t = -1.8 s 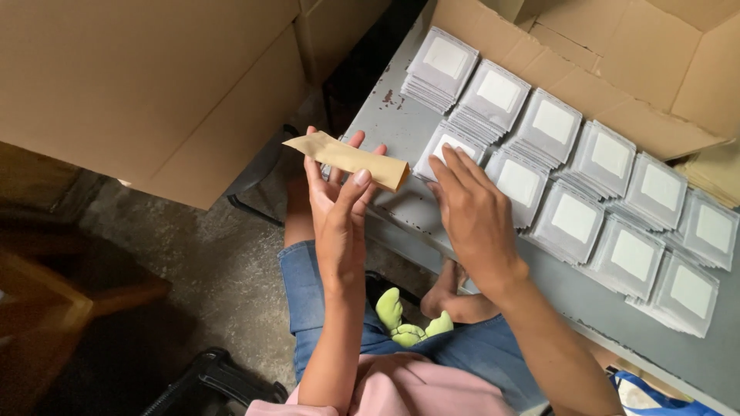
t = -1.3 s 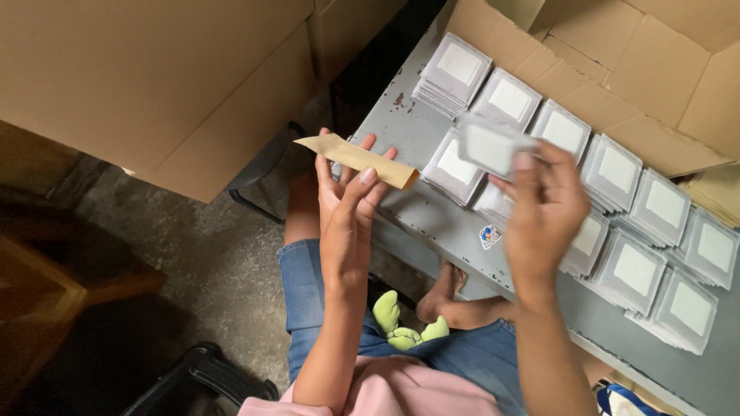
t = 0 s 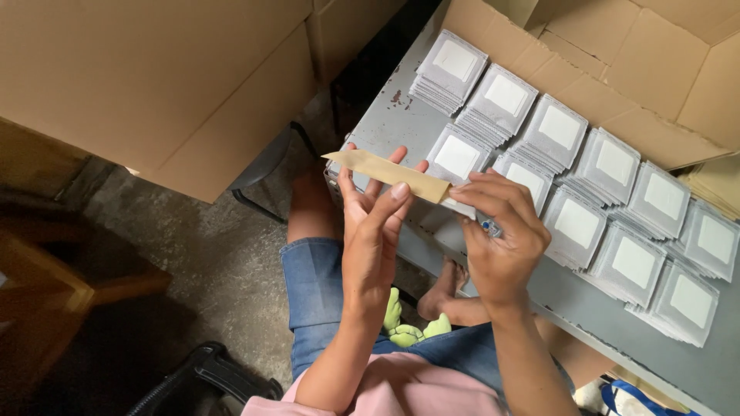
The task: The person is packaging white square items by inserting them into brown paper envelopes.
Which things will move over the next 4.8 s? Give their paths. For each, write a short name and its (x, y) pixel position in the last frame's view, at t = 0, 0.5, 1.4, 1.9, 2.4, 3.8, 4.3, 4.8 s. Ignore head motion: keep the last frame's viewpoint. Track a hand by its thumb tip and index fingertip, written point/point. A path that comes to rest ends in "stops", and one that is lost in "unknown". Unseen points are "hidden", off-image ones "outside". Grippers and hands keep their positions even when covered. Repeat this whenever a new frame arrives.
brown paper envelope: (388, 173) (396, 177) (503, 162) (431, 204) (450, 209) outside outside outside
left hand: (406, 185)/(355, 145) (412, 187)/(365, 147) (454, 204)/(446, 180) (398, 175)/(403, 171) (410, 186)/(415, 186) outside outside outside
right hand: (454, 200)/(455, 193) (441, 206)/(442, 196) (493, 185)/(520, 139) (441, 245)/(444, 224) (479, 270)/(482, 233) outside outside outside

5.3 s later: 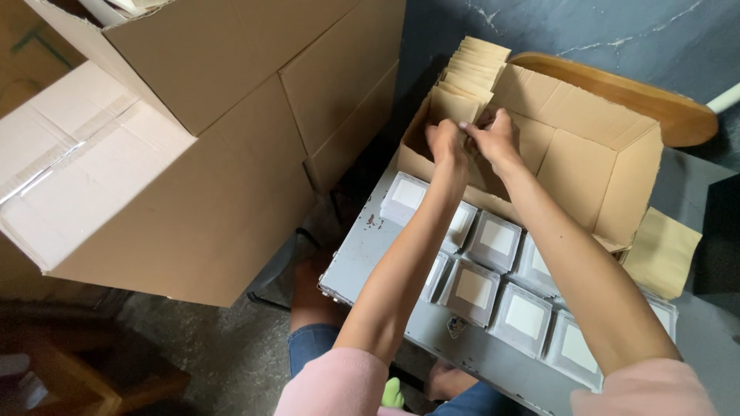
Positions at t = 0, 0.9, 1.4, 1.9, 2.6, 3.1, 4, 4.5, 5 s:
brown paper envelope: (451, 114) (450, 111) (452, 113) (456, 105) (453, 130) stops
brown paper envelope: (663, 253) (663, 253) (663, 253) (663, 253) (663, 253) (641, 268) (468, 343) (439, 320) (434, 320)
left hand: (461, 123)/(439, 123) (456, 129)/(434, 127) (442, 127)/(437, 128) (448, 116)/(437, 119) (464, 201)/(473, 188) (428, 287)/(435, 279) (464, 314)/(468, 320) (436, 310)/(429, 308) (427, 296)/(408, 274)
right hand: (465, 123)/(484, 120) (462, 125)/(493, 97) (499, 119)/(542, 81) (705, 184)/outside (652, 277)/(659, 249) (682, 276)/(671, 259) (531, 341)/(522, 332) (532, 329)/(538, 298) (489, 333)/(509, 318)

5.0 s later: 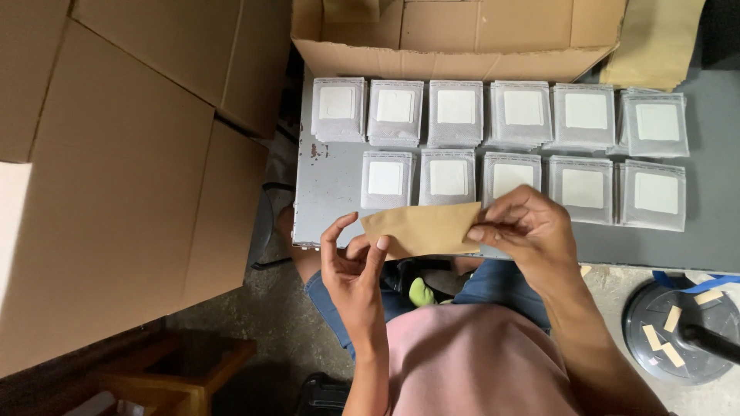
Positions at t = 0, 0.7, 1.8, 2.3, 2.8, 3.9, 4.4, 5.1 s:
brown paper envelope: (422, 230) (398, 233) (393, 252) (395, 261) (314, 267) (274, 266) (279, 260) (308, 245)
white square sachet: (386, 179) (386, 179) (386, 179) (386, 179) (386, 179) (386, 179) (391, 177) (400, 233)
left hand: (382, 238)/(355, 219) (366, 247)/(365, 243) (328, 250)/(337, 246) (353, 287)/(346, 269) (300, 284)/(269, 226) (266, 271)/(239, 247) (266, 262)/(246, 244) (286, 246)/(282, 228)
right hand: (469, 240)/(486, 215) (436, 220)/(451, 223) (443, 238)/(437, 246) (442, 254)/(431, 252) (350, 316)/(346, 284) (364, 221)/(359, 198) (382, 197)/(378, 186) (366, 247)/(375, 241)

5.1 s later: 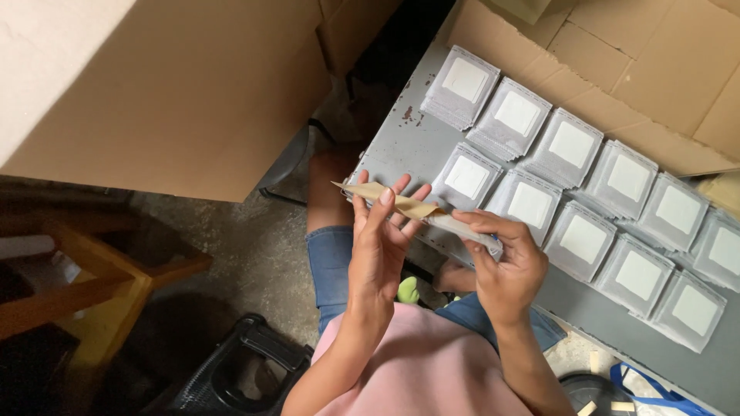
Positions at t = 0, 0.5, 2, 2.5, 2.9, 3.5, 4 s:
brown paper envelope: (391, 201) (389, 205) (449, 255) (465, 256) (638, 167) outside outside
left hand: (386, 192)/(365, 171) (403, 201)/(353, 169) (444, 230)/(444, 215) (460, 231)/(463, 229) (490, 192)/(491, 182) outside outside
right hand: (457, 232)/(472, 231) (450, 234)/(451, 222) (445, 282)/(447, 267) (464, 290)/(471, 267) (644, 194)/(652, 200) outside outside

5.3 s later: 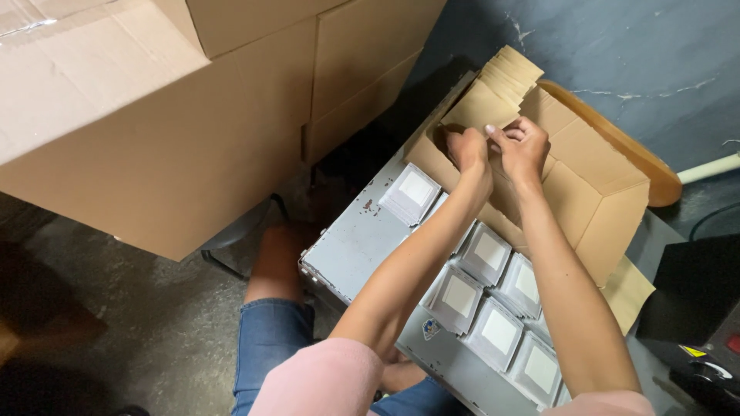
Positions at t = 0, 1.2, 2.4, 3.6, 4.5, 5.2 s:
left hand: (471, 137)/(461, 133) (482, 133)/(461, 126) (476, 134)/(457, 125) (488, 134)/(459, 127) (492, 127)/(460, 126) (398, 147)/(401, 123)
right hand: (487, 128)/(499, 123) (484, 133)/(505, 122) (505, 127)/(494, 146) (502, 137)/(495, 149) (503, 139)/(498, 145) (596, 108)/(611, 91)

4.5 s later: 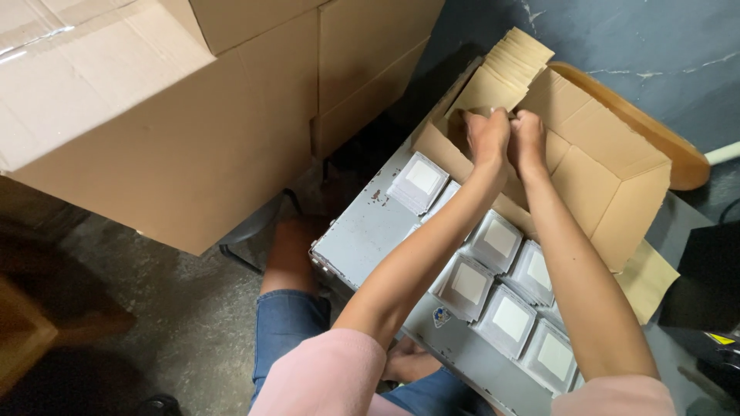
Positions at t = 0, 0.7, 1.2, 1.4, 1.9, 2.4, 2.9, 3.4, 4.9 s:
brown paper envelope: (646, 281) (646, 281) (646, 281) (641, 278) (646, 279) (535, 299) (445, 279) (451, 304) (432, 296)
left hand: (500, 112)/(469, 113) (402, 133)/(404, 110) (398, 203)/(400, 193) (408, 210)/(411, 200) (408, 216)/(412, 207) (477, 280)/(469, 240) (431, 279)/(426, 264) (419, 279)/(430, 278) (412, 286)/(405, 267)
right hand: (514, 125)/(509, 131) (607, 86)/(625, 68) (685, 274)/(694, 268) (634, 293)/(642, 275) (673, 292)/(670, 282) (594, 318)/(614, 304) (483, 313)/(501, 283) (496, 319)/(489, 320) (470, 316)/(483, 306)

